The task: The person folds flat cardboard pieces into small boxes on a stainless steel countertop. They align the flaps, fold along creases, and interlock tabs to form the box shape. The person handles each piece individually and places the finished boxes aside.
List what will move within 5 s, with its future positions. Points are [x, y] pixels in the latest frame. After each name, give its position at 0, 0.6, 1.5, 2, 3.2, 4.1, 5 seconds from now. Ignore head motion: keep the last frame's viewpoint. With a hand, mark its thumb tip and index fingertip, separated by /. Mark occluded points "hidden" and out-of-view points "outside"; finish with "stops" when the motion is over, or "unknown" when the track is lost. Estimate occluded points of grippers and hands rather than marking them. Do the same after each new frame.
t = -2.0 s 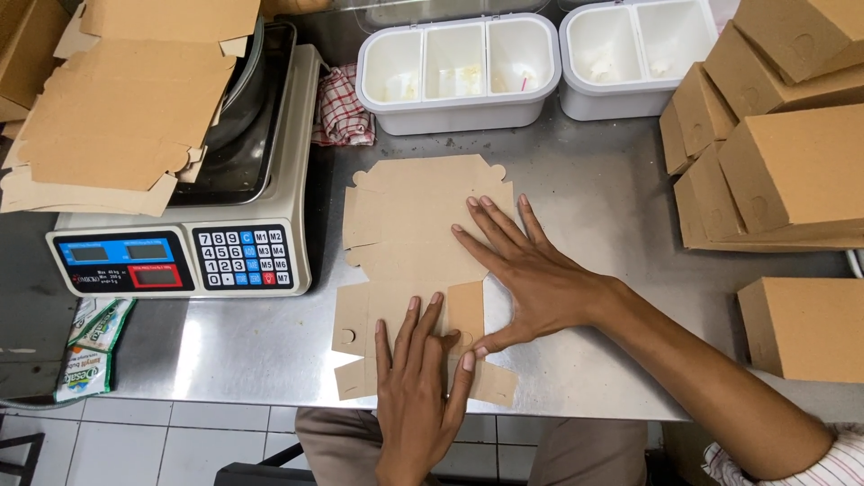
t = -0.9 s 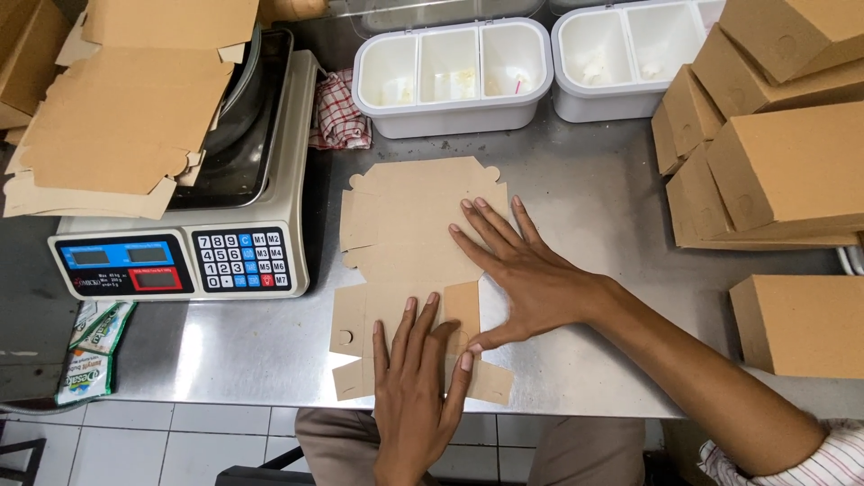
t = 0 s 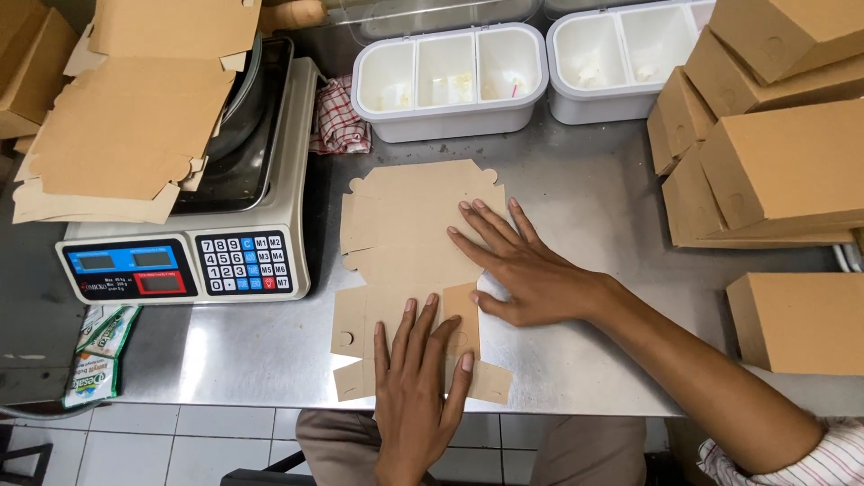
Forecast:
flat cardboard box blank: [417, 274] [419, 273] [419, 272] [418, 273] [442, 284] [477, 272] [472, 267]
left hand: [467, 356]/[460, 316] [468, 356]/[460, 317] [468, 355]/[458, 316] [466, 357]/[458, 315] [412, 391]/[366, 338] [420, 298]/[417, 249] [435, 346]/[431, 249]
right hand: [472, 296]/[448, 230] [472, 354]/[446, 230] [467, 354]/[445, 229] [463, 325]/[444, 228] [497, 261]/[470, 227] [452, 307]/[433, 252] [446, 309]/[436, 257]

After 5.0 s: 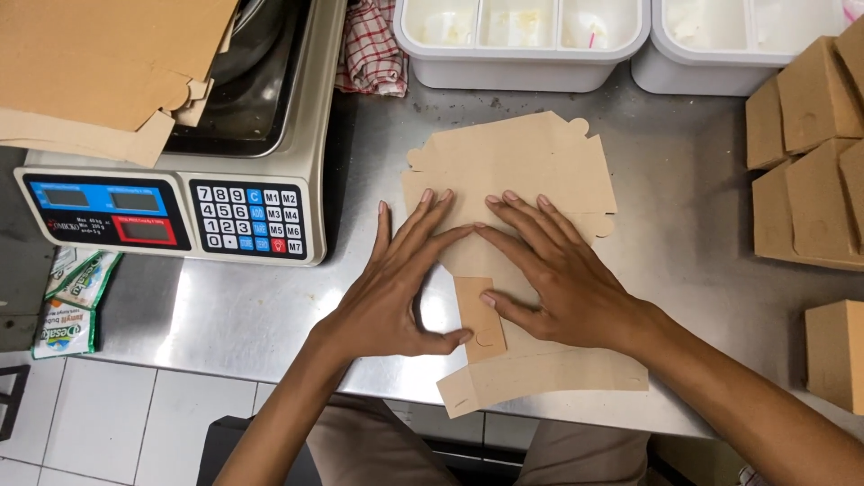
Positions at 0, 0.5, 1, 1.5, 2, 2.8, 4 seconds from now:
left hand: [473, 344]/[478, 232] [476, 344]/[475, 223] [467, 281]/[456, 205] [475, 340]/[473, 216] [476, 371]/[481, 227] [466, 308]/[471, 218] [467, 317]/[474, 230]

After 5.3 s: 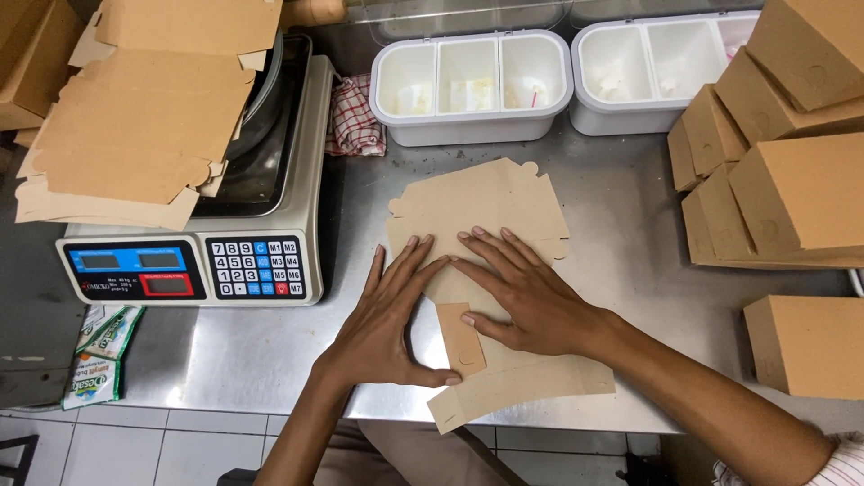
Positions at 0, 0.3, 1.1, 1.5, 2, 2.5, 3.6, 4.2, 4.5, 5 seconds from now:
flat cardboard box blank: [494, 288] [495, 287] [496, 287] [491, 288] [485, 288] [485, 290] [483, 290] [482, 293] [477, 312] [431, 347]
left hand: [466, 386]/[454, 258] [441, 304]/[443, 254] [455, 356]/[448, 259] [459, 373]/[450, 261] [466, 342]/[445, 257] [460, 313]/[442, 257] [452, 317]/[445, 257] [431, 340]/[439, 327] [421, 364]/[410, 312] [325, 353]/[312, 330]
right hand: [466, 320]/[451, 267] [466, 320]/[452, 267] [466, 320]/[452, 267] [527, 269]/[487, 246] [541, 338]/[500, 254] [567, 373]/[497, 259] [545, 287]/[501, 245] [556, 346]/[526, 295] [538, 348]/[550, 306] [524, 281]/[570, 301]

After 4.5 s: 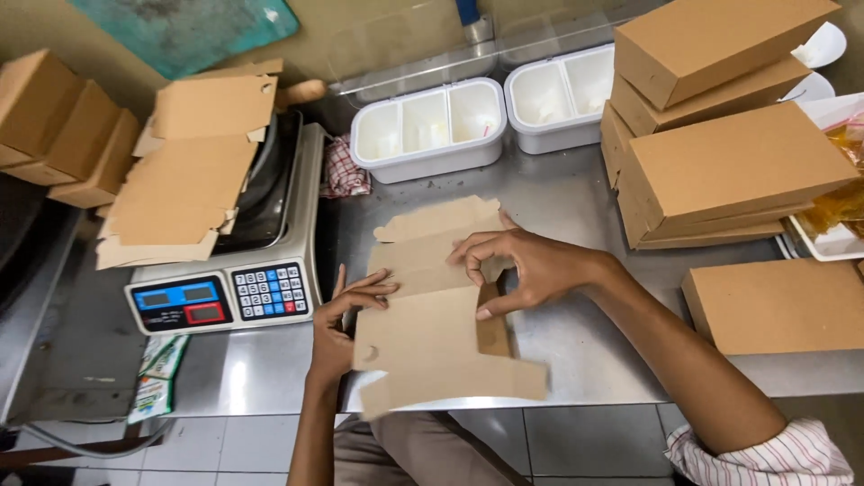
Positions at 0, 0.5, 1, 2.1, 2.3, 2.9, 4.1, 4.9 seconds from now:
flat cardboard box blank: [432, 302] [399, 335] [445, 348] [419, 312] stops
left hand: [389, 348]/[386, 312] [319, 350]/[312, 334] [378, 304]/[354, 273] [454, 299]/[448, 224] [448, 298]/[447, 218] [449, 271]/[451, 219] [449, 273]/[463, 243] [449, 274]/[463, 243]
right hand: [478, 325]/[487, 290] [460, 271]/[499, 284] [496, 288]/[514, 282] [462, 291]/[455, 221] [461, 300]/[452, 218] [463, 266]/[453, 219] [469, 276]/[454, 222] [467, 275]/[456, 213]

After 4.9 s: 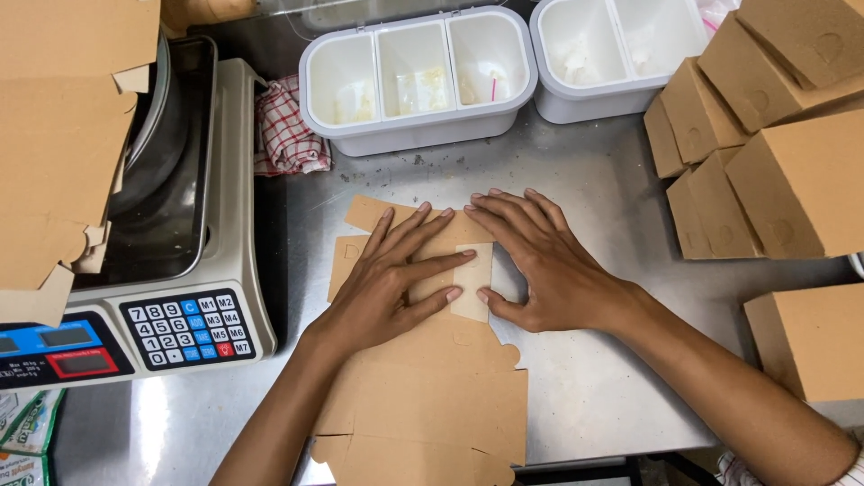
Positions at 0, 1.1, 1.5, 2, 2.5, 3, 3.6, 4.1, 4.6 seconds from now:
flat cardboard box blank: [423, 344] [422, 346] [422, 346] [422, 346] [411, 353] [443, 347] [504, 351] stops
left hand: [457, 295]/[474, 253] [455, 295]/[473, 254] [456, 294]/[470, 243] [455, 294]/[469, 244] [358, 231]/[365, 192] [360, 234]/[364, 211] [413, 291]/[417, 263] [396, 271]/[401, 244] [402, 306]/[406, 230]
right hand: [480, 295]/[465, 212] [472, 316]/[462, 214] [482, 264]/[465, 210] [483, 259]/[469, 208] [471, 315]/[461, 218] [501, 308]/[448, 242] [485, 281]/[444, 255] [460, 296]/[436, 277] [460, 296]/[434, 275]

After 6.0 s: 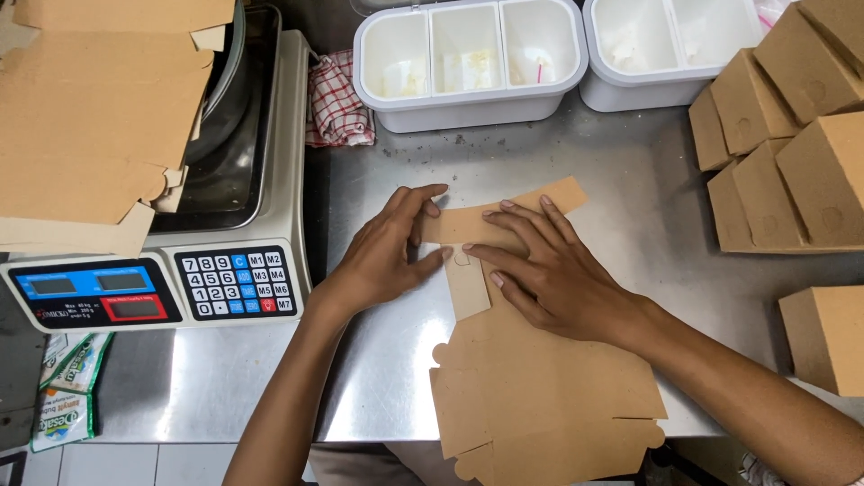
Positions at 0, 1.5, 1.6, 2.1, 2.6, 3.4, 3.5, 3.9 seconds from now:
left hand: [437, 255]/[444, 191] [442, 289]/[449, 197] [444, 297]/[451, 198] [453, 315]/[452, 197] [443, 276]/[449, 196] [441, 259]/[448, 201] [440, 265]/[448, 203] [452, 298]/[456, 212]

